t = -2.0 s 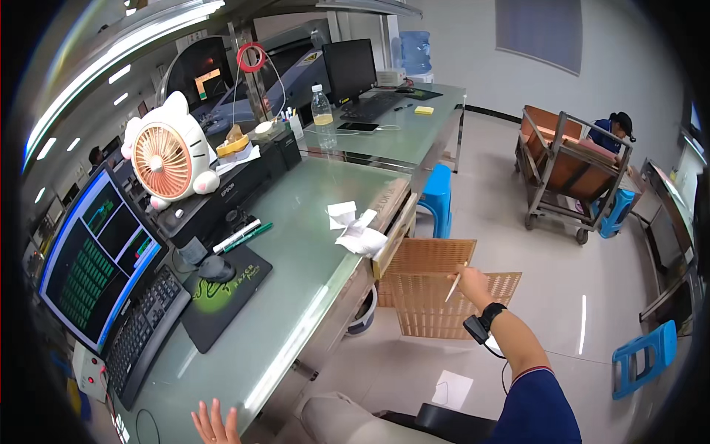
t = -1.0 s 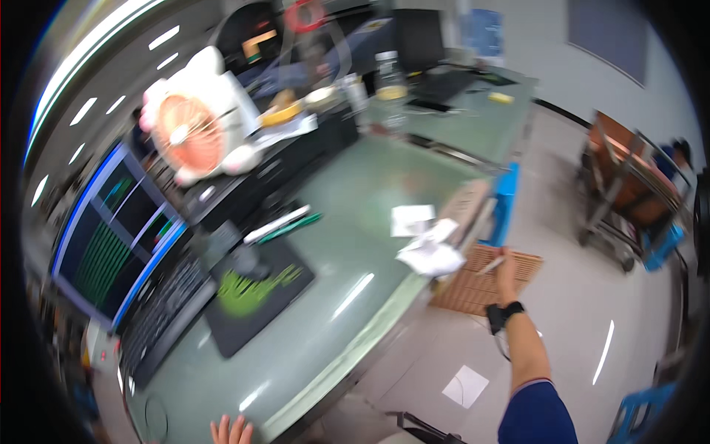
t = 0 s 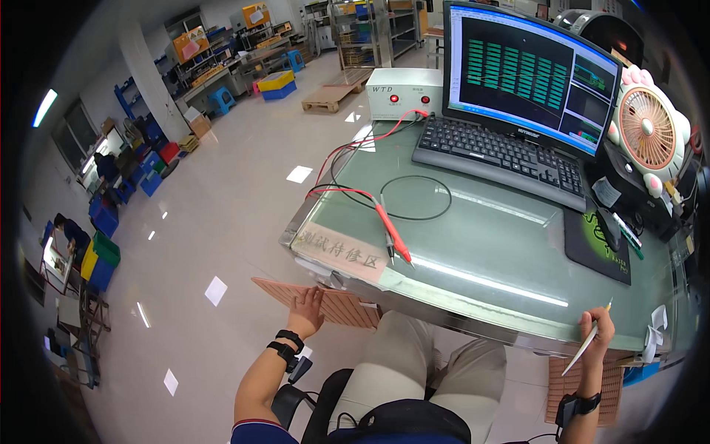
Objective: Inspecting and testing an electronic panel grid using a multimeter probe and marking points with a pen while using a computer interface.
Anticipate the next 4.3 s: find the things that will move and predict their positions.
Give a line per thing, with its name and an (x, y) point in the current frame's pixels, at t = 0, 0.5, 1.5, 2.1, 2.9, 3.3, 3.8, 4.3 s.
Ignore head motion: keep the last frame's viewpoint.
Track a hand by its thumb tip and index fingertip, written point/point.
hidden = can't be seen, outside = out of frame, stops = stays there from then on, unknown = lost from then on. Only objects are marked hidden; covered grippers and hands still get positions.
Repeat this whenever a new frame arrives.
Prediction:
copper circuit panel with white labels: (325, 304) (322, 304) (288, 326) (293, 308) (357, 239) (361, 232) (444, 246) (503, 274)
white pen-like tool: (585, 343) (586, 340) (430, 357) (400, 325) (491, 272) (549, 254) (629, 261) (632, 259)
left hand: (322, 317)/(320, 290) (314, 318)/(314, 299) (250, 320)/(245, 319) (220, 303)/(199, 278) (193, 308)/(187, 219) unknown
right hand: (586, 313)/(589, 320) (588, 312)/(591, 319) (408, 341)/(407, 316) (370, 278)/(366, 273) (486, 209)/(471, 196) (549, 200)/(531, 188) (619, 218)/(607, 208) (618, 236)/(614, 233)

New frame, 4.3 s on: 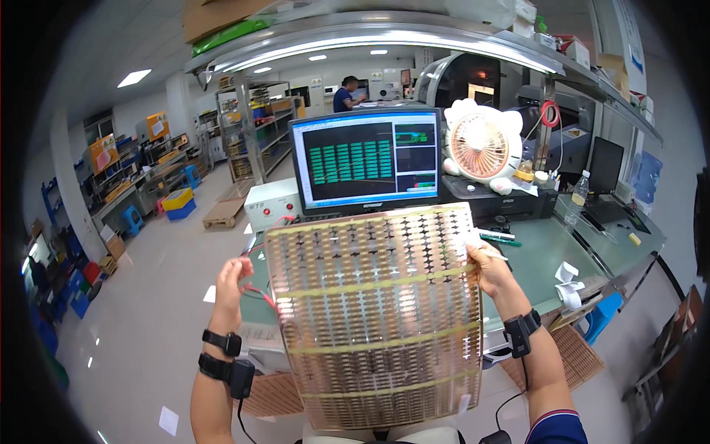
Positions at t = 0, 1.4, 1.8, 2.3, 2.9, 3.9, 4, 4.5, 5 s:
copper circuit panel with white labels: (379, 316) (363, 323) (365, 315) stops
white pen-like tool: (491, 254) (452, 251) (460, 259) (465, 262) (462, 265) (425, 226) (427, 220) (433, 225) (437, 220)
left hand: (239, 263)/(249, 263) (271, 266)/(273, 270) (274, 256)/(279, 253) (270, 257)/(271, 257) (274, 259)/(279, 261) (284, 263)/(288, 264) stops
right hand: (468, 246)/(464, 246) (435, 251)/(439, 254) (439, 256)/(445, 262) (439, 263)/(448, 267) (439, 264)/(443, 270) (416, 220)/(418, 219) (420, 210)/(421, 214) (430, 217)/(430, 218) (431, 212)/(432, 215)

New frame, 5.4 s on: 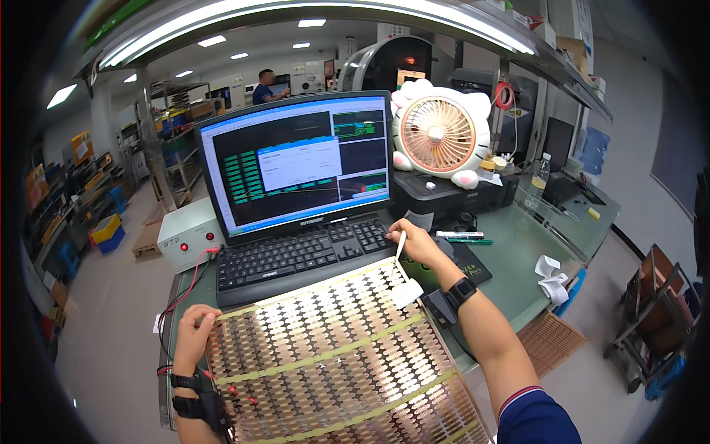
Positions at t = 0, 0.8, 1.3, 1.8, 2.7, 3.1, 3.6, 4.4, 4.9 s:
copper circuit panel with white labels: (335, 364) (333, 363) (335, 366) (334, 371) (333, 381) (339, 379) (347, 380) (350, 376) (356, 365)
white pen-like tool: (401, 244) (408, 247) (414, 237) (307, 269) (391, 279) (404, 270) (405, 267) (402, 255) (413, 254)
red test probe: hidden hidden (214, 378) (214, 378) (214, 378) (214, 378) (214, 362) (167, 331) (207, 348)
gray and black test probe: hidden hidden hidden hidden hidden hidden hidden (167, 324) (210, 350)
right hand: (392, 233)/(392, 231) (401, 234)/(399, 232) (400, 223)/(400, 221) (290, 263)/(290, 260) (372, 268)/(375, 265) (386, 262)/(392, 262) (386, 259)/(390, 262) (383, 248)/(381, 255) (404, 246)/(408, 252)

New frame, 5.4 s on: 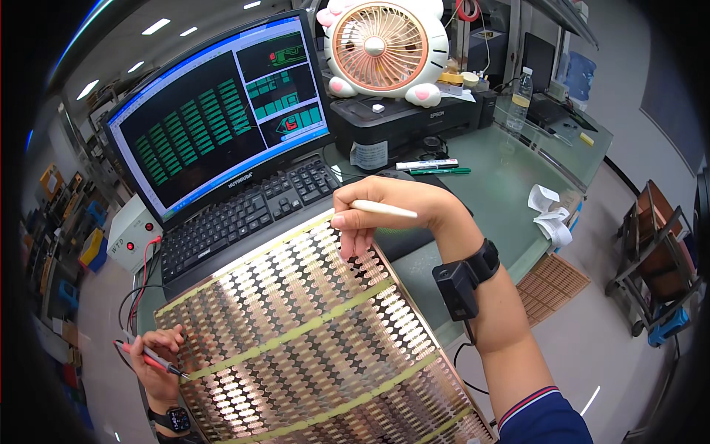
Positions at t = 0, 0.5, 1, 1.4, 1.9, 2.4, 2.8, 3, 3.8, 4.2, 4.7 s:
copper circuit panel with white labels: (313, 344) (315, 346) (300, 364) (297, 377) (294, 373) (245, 381) (209, 343) (221, 302) (403, 88) (556, 211) (388, 289)
white pen-like tool: (379, 208) (389, 196) (344, 242) (239, 259) (240, 261) (253, 178) (445, 37) (514, 42) (572, 114) (573, 128) (572, 149)
red test probe: (150, 360) (151, 359) (156, 353) (168, 354) (170, 351) (121, 360) (171, 357) (171, 361) (172, 379) stops
gray and black test probe: (159, 360) (162, 359) (167, 348) (176, 347) (176, 342) (145, 381) (152, 382) (154, 382) (167, 384) stops
left hand: (137, 331)/(164, 347) (139, 333)/(168, 346) (154, 325)/(186, 336) (165, 326)/(195, 333) (167, 323)/(195, 326) (133, 350)/(132, 344) (170, 365)/(167, 351) (163, 389)/(162, 378) outside outside/(456, 434) (240, 409)/(241, 378)
right hand: (334, 221)/(348, 232) (328, 197)/(336, 204) (310, 240)/(320, 235) (227, 253)/(226, 248) (224, 276)/(248, 255) (210, 208)/(253, 202) (351, 13)/(359, 52) outside/(437, 31) (551, 81)/(531, 90) (521, 112)/(502, 120) (596, 194)/(585, 192)

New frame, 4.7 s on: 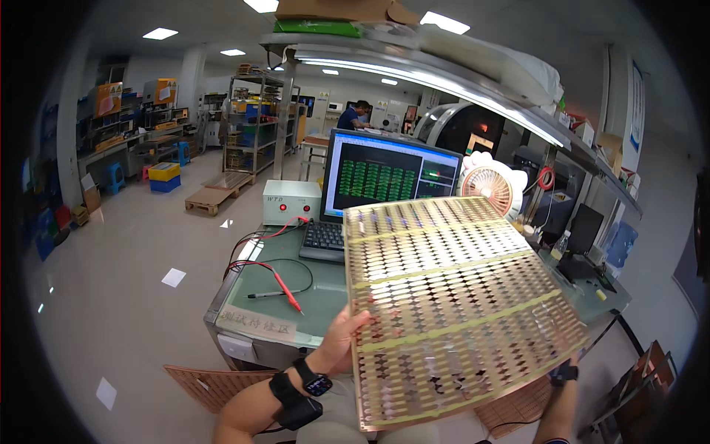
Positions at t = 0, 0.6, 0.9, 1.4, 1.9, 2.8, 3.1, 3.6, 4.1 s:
copper circuit panel with white labels: (449, 305) (419, 328) (421, 336) (420, 345) (418, 350) (415, 343) stops
white pen-like tool: (560, 273) (550, 285) (476, 276) (460, 277) (450, 286) (452, 288) stops
red test probe: (287, 292) (287, 292) (287, 292) (287, 292) (287, 292) (267, 288) (270, 259) (324, 240) (335, 253)
gray and black test probe: (268, 295) (268, 295) (268, 295) (268, 295) (268, 295) (273, 298) (272, 269) (329, 240) (342, 254)
left hand: (368, 312)/(378, 299) (352, 360)/(357, 346) (353, 380)/(356, 367) (351, 387)/(357, 376) (347, 390)/(353, 385) (266, 301)/(256, 292) (276, 264)/(276, 270) (319, 229)/(327, 235) (337, 243)/(345, 258)
right hand: (577, 312)/(570, 311) (536, 268)/(531, 270) (464, 263)/(467, 251) (448, 262)/(451, 260) (439, 274)/(442, 272) stops

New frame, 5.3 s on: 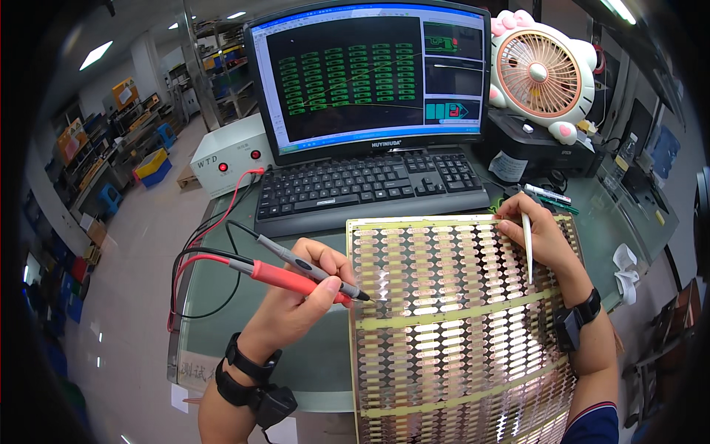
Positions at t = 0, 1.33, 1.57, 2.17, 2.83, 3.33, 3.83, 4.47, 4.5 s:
copper circuit panel with white labels: (461, 342) (463, 361) (463, 361) (463, 361) (464, 349) (465, 340) (464, 339) (517, 347) (522, 347)
white pen-like tool: (527, 244) (389, 285) (379, 311) (482, 297) (470, 318) (495, 279) (500, 283) (625, 296) (630, 297)
red test probe: (294, 282) (296, 270) (294, 266) (309, 255) (328, 272) (331, 275) (337, 279) (406, 325) (410, 326)
gray and black test probe: (313, 271) (296, 260) (295, 257) (460, 257) (459, 273) (460, 238) (460, 241) (611, 264) (617, 268)
left hand: (335, 282)/(329, 268) (333, 273)/(329, 266) (331, 269)/(329, 267) (329, 252)/(337, 272) (355, 269)/(360, 275) (351, 266)/(369, 278) (353, 267)/(375, 280) (401, 313)/(418, 324) (406, 315)/(425, 326)
right hand: (501, 224)/(503, 216) (358, 286)/(372, 256) (342, 297)/(358, 272) (423, 266)/(439, 269) (415, 292)/(431, 286) (423, 278)/(442, 262) (428, 301)/(436, 274) (562, 300)/(577, 275) (574, 308)/(587, 279)

